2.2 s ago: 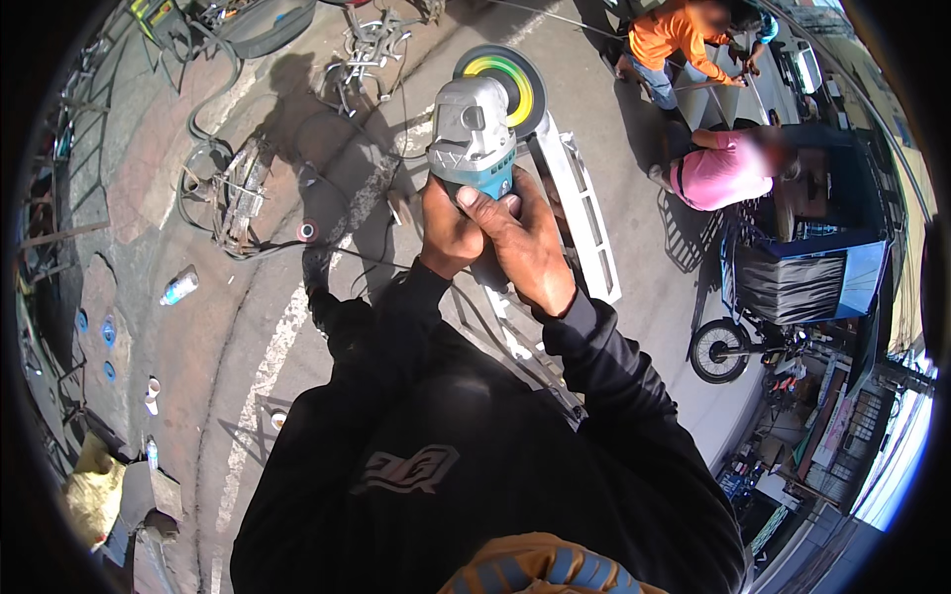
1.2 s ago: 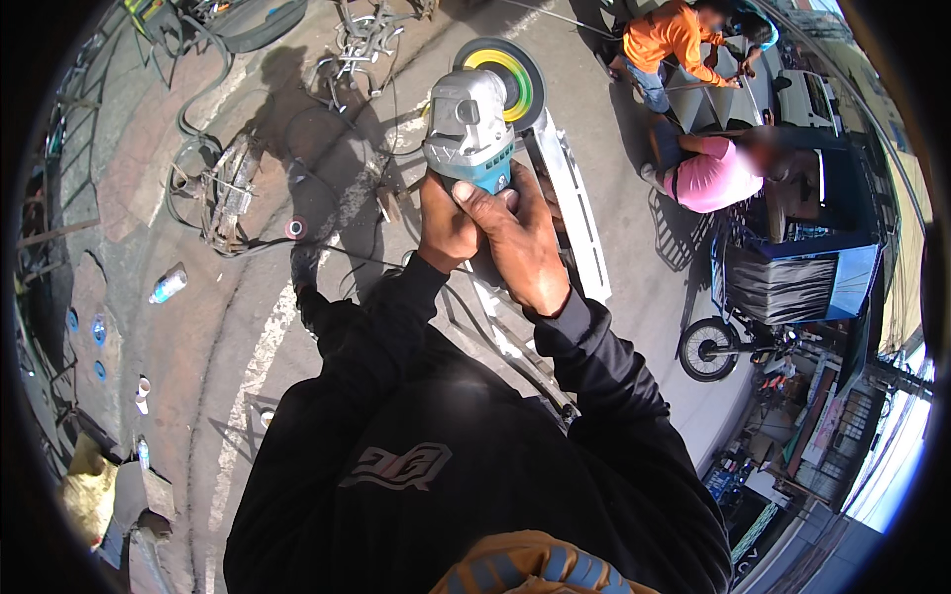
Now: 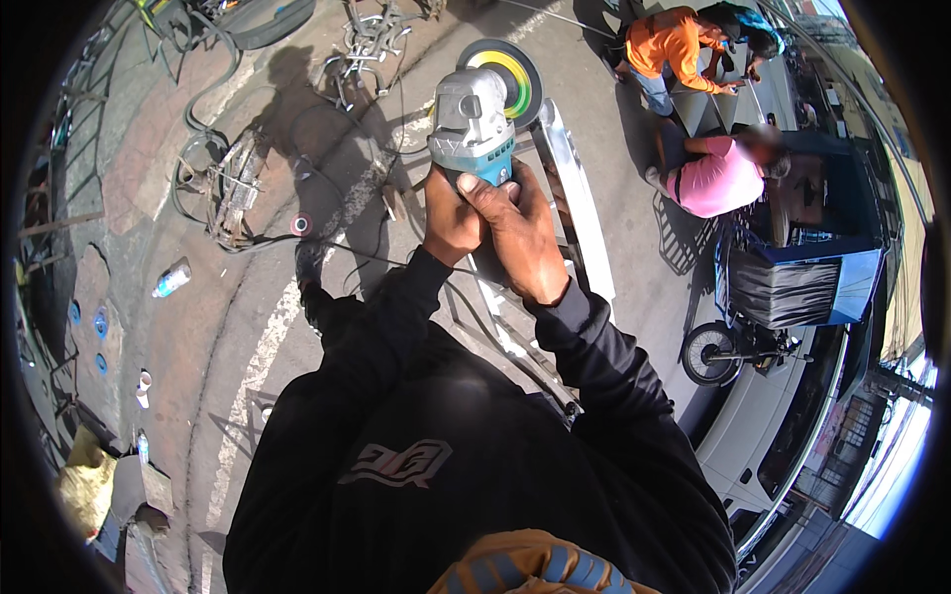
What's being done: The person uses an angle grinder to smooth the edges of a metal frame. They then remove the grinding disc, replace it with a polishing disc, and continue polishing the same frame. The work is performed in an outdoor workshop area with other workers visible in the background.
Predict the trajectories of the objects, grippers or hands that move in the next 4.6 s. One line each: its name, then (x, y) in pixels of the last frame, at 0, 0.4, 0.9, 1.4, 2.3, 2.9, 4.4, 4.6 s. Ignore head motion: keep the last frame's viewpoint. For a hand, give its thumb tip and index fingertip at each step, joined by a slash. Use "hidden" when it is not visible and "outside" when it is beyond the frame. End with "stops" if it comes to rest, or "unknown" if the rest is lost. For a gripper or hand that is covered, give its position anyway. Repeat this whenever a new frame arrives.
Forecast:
teal and silver angle grinder: (473, 147) (471, 146) (472, 156) (466, 148) (466, 157) (449, 167) (459, 159) (459, 165)
left hand: (510, 186)/(492, 151) (507, 182)/(493, 151) (504, 192)/(493, 167) (502, 187)/(492, 162) (499, 197)/(477, 156) (482, 211)/(454, 161) (490, 183)/(466, 148) (493, 191)/(464, 149)
right hand: (464, 180)/(488, 162) (465, 183)/(486, 164) (465, 188)/(490, 169) (458, 186)/(486, 167) (460, 188)/(480, 168) (444, 201)/(457, 182) (456, 188)/(474, 168) (457, 188)/(475, 178)

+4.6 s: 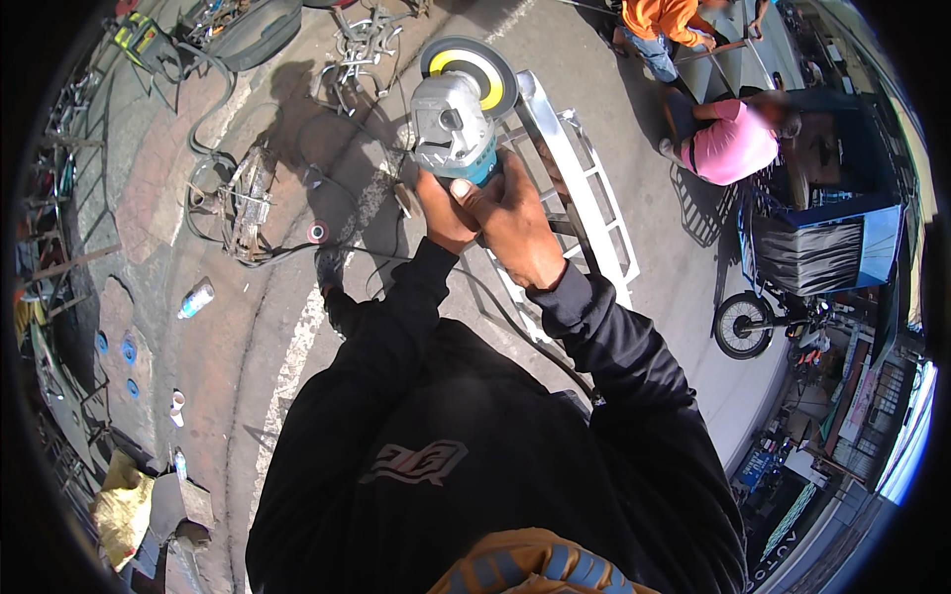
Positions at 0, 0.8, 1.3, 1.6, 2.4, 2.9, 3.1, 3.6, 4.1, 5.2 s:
teal and silver angle grinder: (453, 153) (458, 154) (455, 155) (425, 138) (421, 87) (426, 83) (424, 84) (424, 89) (420, 86) (360, 115)
left hand: (492, 175)/(459, 137) (508, 179)/(470, 140) (499, 178)/(469, 143) (474, 174)/(431, 126) (447, 154)/(392, 91) (441, 148)/(380, 78) (441, 150)/(380, 80) (427, 152)/(375, 77) (420, 149)/(367, 73) (390, 144)/(365, 120)
right hand: (449, 177)/(470, 164) (454, 180)/(476, 155) (452, 184)/(474, 155) (433, 165)/(443, 138) (462, 120)/(391, 118) (454, 116)/(389, 112) (450, 119)/(389, 116) (438, 123)/(384, 114) (431, 123)/(378, 129) (415, 125)/(378, 146)

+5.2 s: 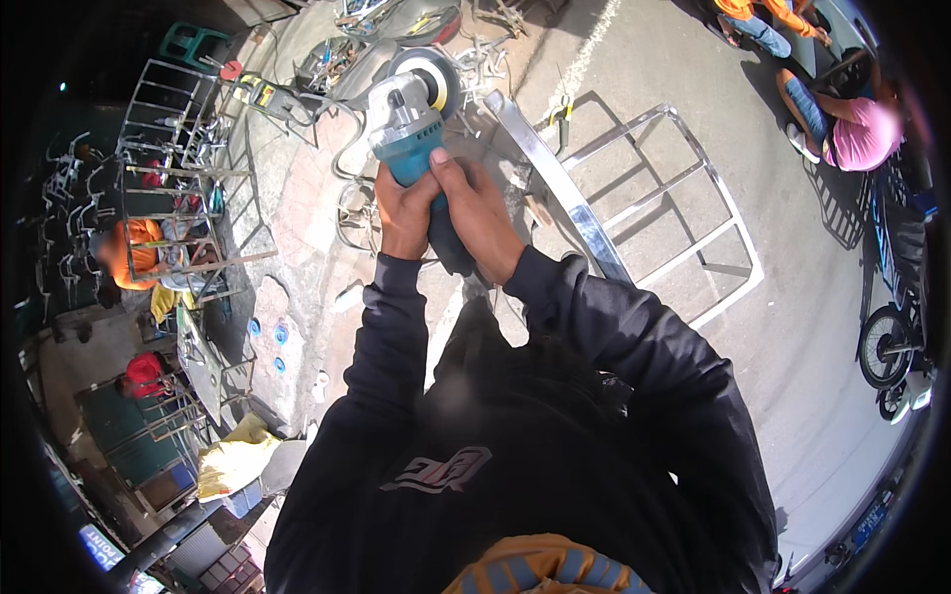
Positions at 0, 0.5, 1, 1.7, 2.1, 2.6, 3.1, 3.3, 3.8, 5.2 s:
teal and silver angle grinder: (412, 148) (499, 167) (530, 146) (510, 142) (487, 179) (514, 162) (528, 154) (525, 140) (522, 127) (510, 138)
left hand: (439, 165)/(424, 149) (516, 187)/(520, 160) (557, 204)/(545, 170) (548, 202)/(521, 166) (527, 208)/(488, 173) (557, 180)/(511, 153) (558, 173)/(517, 148) (558, 163)/(514, 137) (554, 150)/(523, 121) (546, 162)/(515, 136)
right hand: (439, 150)/(439, 167) (441, 340)/(426, 318) (487, 270)/(467, 234) (504, 266)/(491, 242) (457, 270)/(458, 250) (499, 218)/(551, 164) (519, 191)/(561, 167) (514, 179)/(556, 157) (510, 166)/(558, 157) (506, 171)/(550, 159)

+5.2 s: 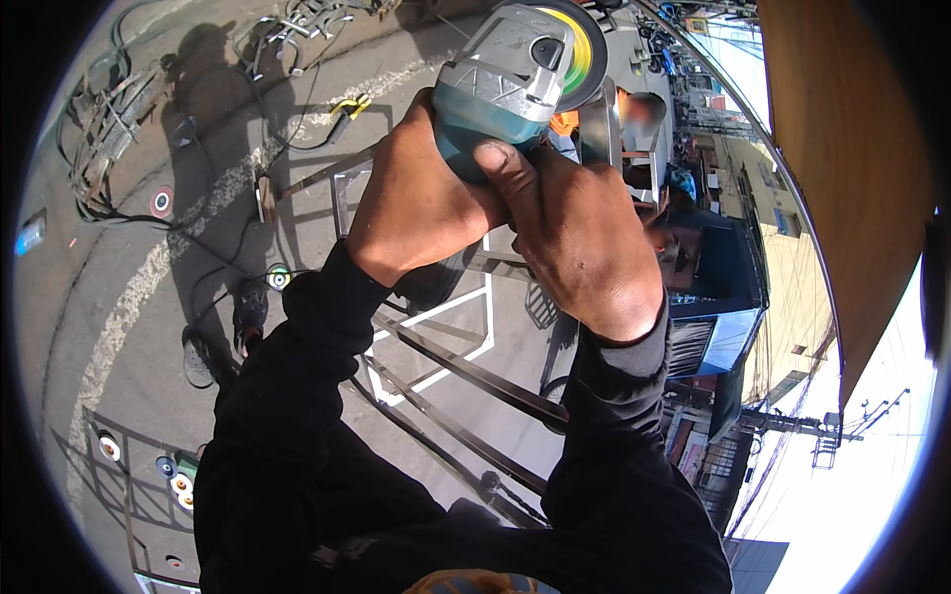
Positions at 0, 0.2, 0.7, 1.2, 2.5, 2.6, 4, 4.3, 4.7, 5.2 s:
teal and silver angle grinder: (490, 114) (490, 114) (492, 122) (494, 125) (494, 121) (494, 119) (482, 136) (482, 137) (485, 138) (474, 147)
left hand: (508, 177)/(466, 112) (510, 178)/(465, 109) (515, 178)/(462, 102) (514, 181)/(460, 101) (514, 177)/(459, 100) (514, 178)/(461, 100) (491, 177)/(458, 103) (502, 187)/(456, 110) (485, 180)/(461, 107) (480, 198)/(454, 120)
right hand: (486, 157)/(516, 177) (483, 158)/(515, 186) (483, 165)/(522, 201) (482, 170)/(523, 209) (480, 176)/(523, 209) (479, 174)/(523, 207) (483, 180)/(517, 214) (483, 186)/(518, 218) (487, 185)/(516, 220) (474, 197)/(508, 230)

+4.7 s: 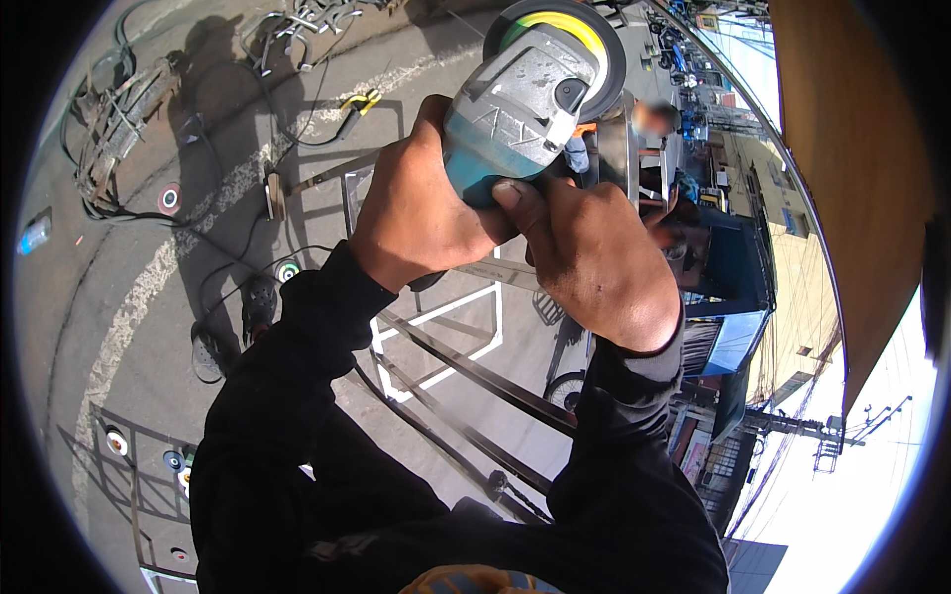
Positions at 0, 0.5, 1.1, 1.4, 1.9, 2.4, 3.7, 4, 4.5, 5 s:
teal and silver angle grinder: (501, 147) (490, 156) (479, 162) (486, 161) (498, 153) (501, 155) (474, 155) (434, 116) (436, 134) (497, 149)
left hand: (500, 189)/(477, 113) (495, 206)/(470, 126) (490, 211)/(462, 125) (489, 203)/(461, 115) (490, 195)/(457, 111) (491, 194)/(457, 111) (501, 203)/(451, 119) (479, 167)/(425, 99) (475, 187)/(425, 106) (512, 201)/(475, 114)
right hand: (504, 197)/(531, 230) (491, 209)/(523, 240) (483, 215)/(515, 238) (484, 220)/(514, 234) (493, 212)/(519, 227) (490, 214)/(519, 234) (483, 211)/(514, 227) (481, 202)/(512, 207) (469, 373)/(474, 337) (473, 332)/(491, 310)

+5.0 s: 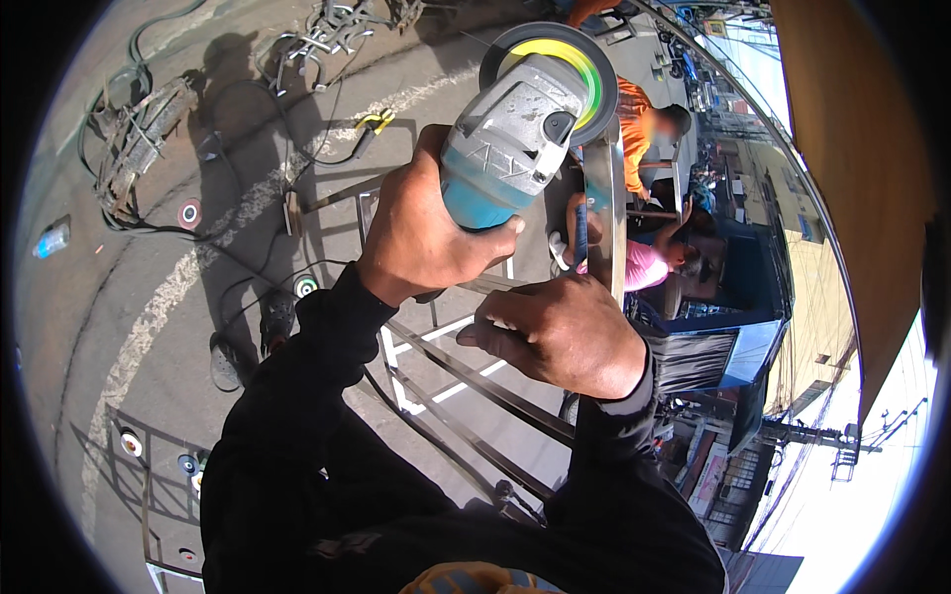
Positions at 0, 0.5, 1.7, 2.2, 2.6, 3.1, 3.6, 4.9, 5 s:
teal and silver angle grinder: (495, 172) (497, 166) (497, 145) (498, 155) (500, 144) (499, 151) (483, 161) (469, 164) (472, 162)
left hand: (510, 221)/(473, 140) (513, 215)/(474, 131) (520, 205)/(476, 125) (520, 206)/(479, 128) (522, 203)/(484, 124) (515, 206)/(473, 131) (513, 207)/(496, 147) (473, 208)/(445, 120) (471, 207)/(442, 116)

